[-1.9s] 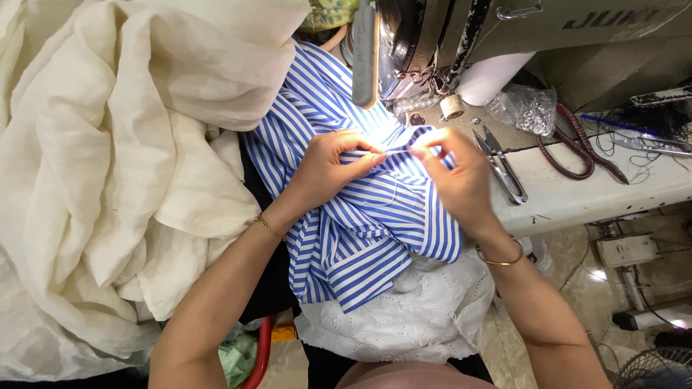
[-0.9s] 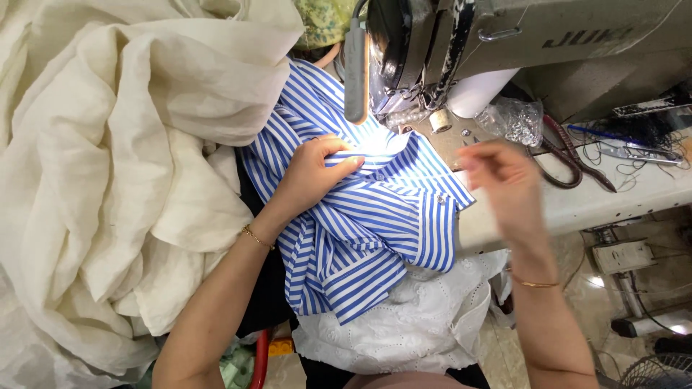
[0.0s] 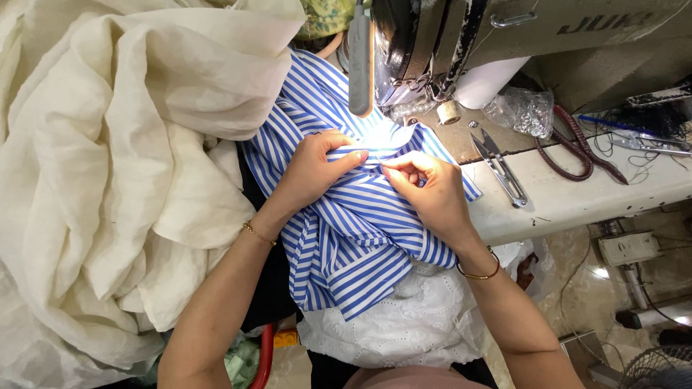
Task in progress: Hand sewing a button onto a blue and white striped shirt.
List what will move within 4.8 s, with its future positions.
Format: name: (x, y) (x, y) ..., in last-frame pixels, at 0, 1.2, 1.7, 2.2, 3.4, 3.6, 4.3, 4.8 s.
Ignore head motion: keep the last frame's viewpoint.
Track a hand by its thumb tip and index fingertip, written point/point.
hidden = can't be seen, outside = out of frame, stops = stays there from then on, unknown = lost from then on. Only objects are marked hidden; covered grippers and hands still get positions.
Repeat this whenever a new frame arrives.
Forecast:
sewing needle with white thread: (379, 164) (387, 167) (434, 144) (439, 134) (377, 165) (380, 166) (510, 135) (400, 165)
left hand: (362, 157)/(358, 155) (366, 181)/(370, 176) (382, 179)/(378, 173) (379, 179)/(377, 173) (370, 164)/(367, 162) (370, 163)/(368, 161) (370, 174)/(373, 165) (370, 176)/(378, 168)
right hand: (386, 175)/(386, 166) (391, 177)/(396, 167) (453, 148)/(445, 146) (437, 139)/(433, 140) (382, 175)/(388, 167) (384, 177)/(391, 167) (510, 130)/(508, 131) (407, 168)/(410, 161)

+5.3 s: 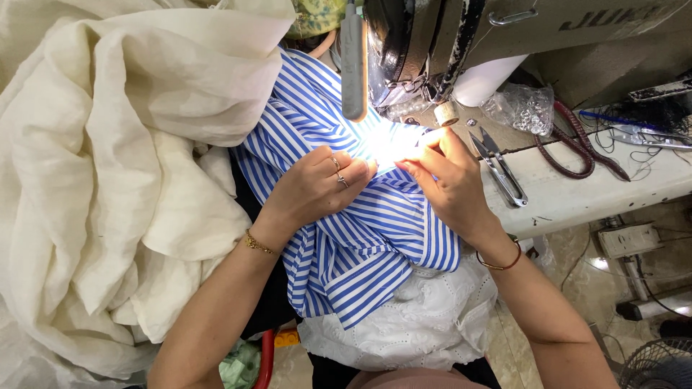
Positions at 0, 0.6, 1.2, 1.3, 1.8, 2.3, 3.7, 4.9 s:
sewing needle with white thread: (395, 162) (390, 158) (450, 149) (492, 139) (447, 149) (396, 165) (362, 151) (466, 189)
small silver button: hidden (384, 168) (383, 171) (382, 171) (383, 174) (383, 175) (365, 144) (360, 137)
left hand: (365, 175)/(371, 170) (372, 178)/(372, 167) (374, 176)/(374, 169) (374, 175)/(375, 168) (374, 178)/(377, 167) (373, 179)/(377, 166) (359, 155)/(365, 155) (358, 146)/(358, 155)
right hand: (402, 166)/(403, 159) (399, 165)/(402, 155) (459, 145)/(458, 148) (500, 134)/(499, 136) (462, 153)/(454, 146) (408, 170)/(410, 161) (381, 168)/(368, 153) (484, 184)/(487, 185)

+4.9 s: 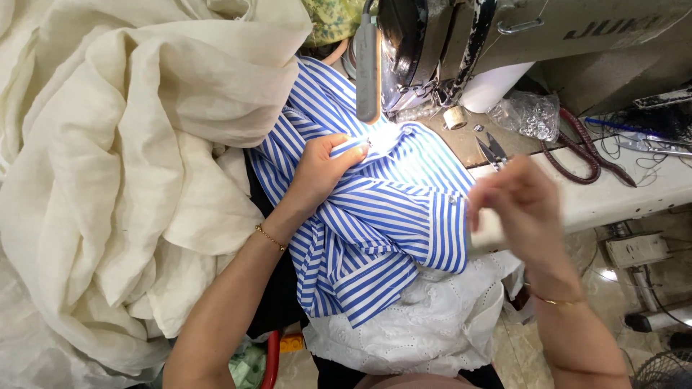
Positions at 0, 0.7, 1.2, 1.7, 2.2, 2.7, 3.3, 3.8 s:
sewing needle with white thread: (471, 194) (378, 165) (380, 162) (393, 166) (449, 145) (515, 147) (405, 172) (399, 169)
left hand: (366, 152)/(366, 161) (361, 153)/(355, 157) (368, 157)/(356, 165) (368, 179)/(370, 170) (378, 184)/(381, 176) (375, 185)/(385, 175) (378, 186)/(388, 177) (381, 182)/(386, 173)
right hand: (488, 190)/(491, 190) (385, 172)/(383, 162) (386, 167)/(387, 159) (401, 166)/(399, 158) (456, 140)/(449, 142) (525, 138)/(520, 139) (415, 176)/(414, 167) (413, 172)/(409, 162)

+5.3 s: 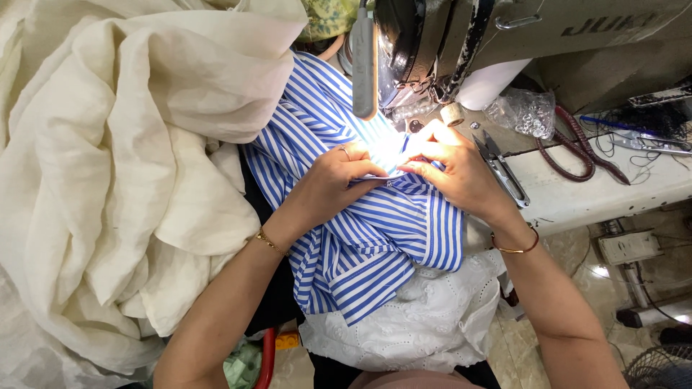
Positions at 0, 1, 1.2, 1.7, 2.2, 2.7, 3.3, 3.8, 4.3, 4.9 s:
blue and white striped shirt: (361, 209) (360, 210) (360, 211) (360, 211) (359, 211) (356, 213) (200, 320) (197, 318) (214, 286) (358, 173)
sewing needle with white thread: (397, 165) (396, 169) (394, 170) (394, 169) (395, 169) (390, 168) hidden hidden (312, 164) (421, 125)
small silver button: (389, 183) (390, 185) (389, 186) (389, 186) (390, 186) hidden hidden hidden (212, 255) (317, 190)
left hand: (380, 188)/(384, 176) (382, 188)/(382, 177) (382, 189)/(383, 177) (382, 188)/(382, 177) (383, 189)/(385, 177) (373, 191)/(374, 179) (190, 305)/(185, 298) (184, 305)/(178, 296) (210, 266)/(200, 259) (385, 132)/(383, 120)
right hand: (408, 170)/(406, 162) (407, 172)/(407, 163) (405, 173)/(405, 165) (405, 172)/(403, 163) (405, 172)/(402, 164) (394, 173)/(394, 162) (207, 301)/(197, 286) (203, 287)/(190, 286) (322, 169)/(321, 172) (435, 133)/(430, 125)

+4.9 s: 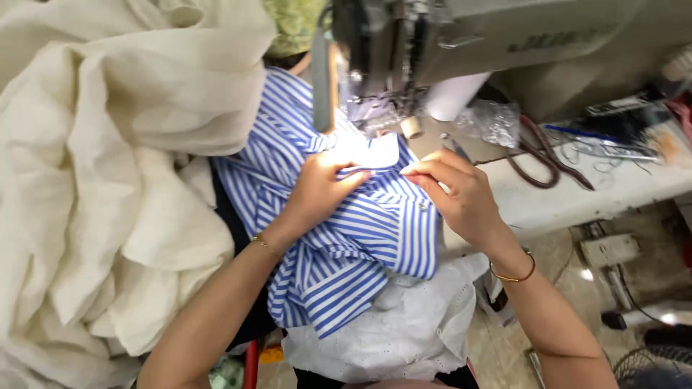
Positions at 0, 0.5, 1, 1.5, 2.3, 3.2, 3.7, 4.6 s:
blue and white striped shirt: (341, 216) (357, 217) (355, 218) (359, 217) stops
sewing needle with white thread: (401, 173) (406, 172) (403, 169) (396, 173) (393, 169) (392, 166) (392, 170) (461, 154)
small silver button: (300, 233) (390, 179) (395, 183) hidden hidden hidden hidden hidden
left hand: (367, 177)/(365, 165) (384, 181)/(382, 173) (389, 186)/(391, 176) (386, 177)/(387, 168) (378, 170)/(378, 169) (376, 167)/(372, 176) (382, 177)/(382, 169) (381, 184)/(381, 178)
right hand: (415, 181)/(410, 174) (420, 177)/(418, 170) (416, 177)/(413, 168) (411, 180)/(407, 171) (406, 175)/(405, 170) (406, 171)/(405, 165) (397, 179)/(407, 160) (482, 151)/(479, 155)

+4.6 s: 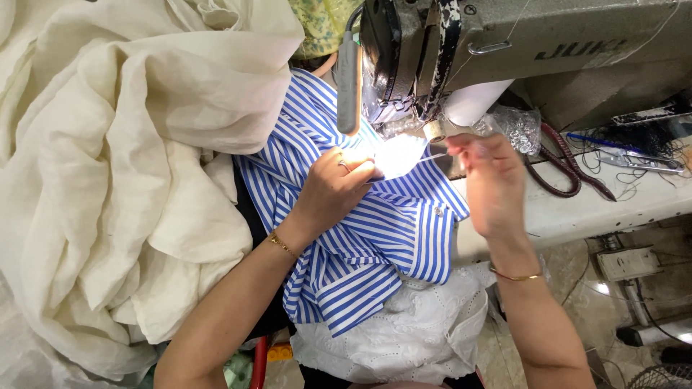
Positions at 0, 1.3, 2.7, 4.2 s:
sewing needle with white thread: (454, 150) (419, 295) (400, 185) (390, 184)
left hand: (375, 180)/(375, 174) (384, 173)/(372, 147) (385, 183)/(393, 166) (385, 183)/(393, 167)
right hand: (475, 147)/(472, 152) (428, 295)/(429, 289) (407, 189)/(408, 184) (394, 189)/(401, 176)

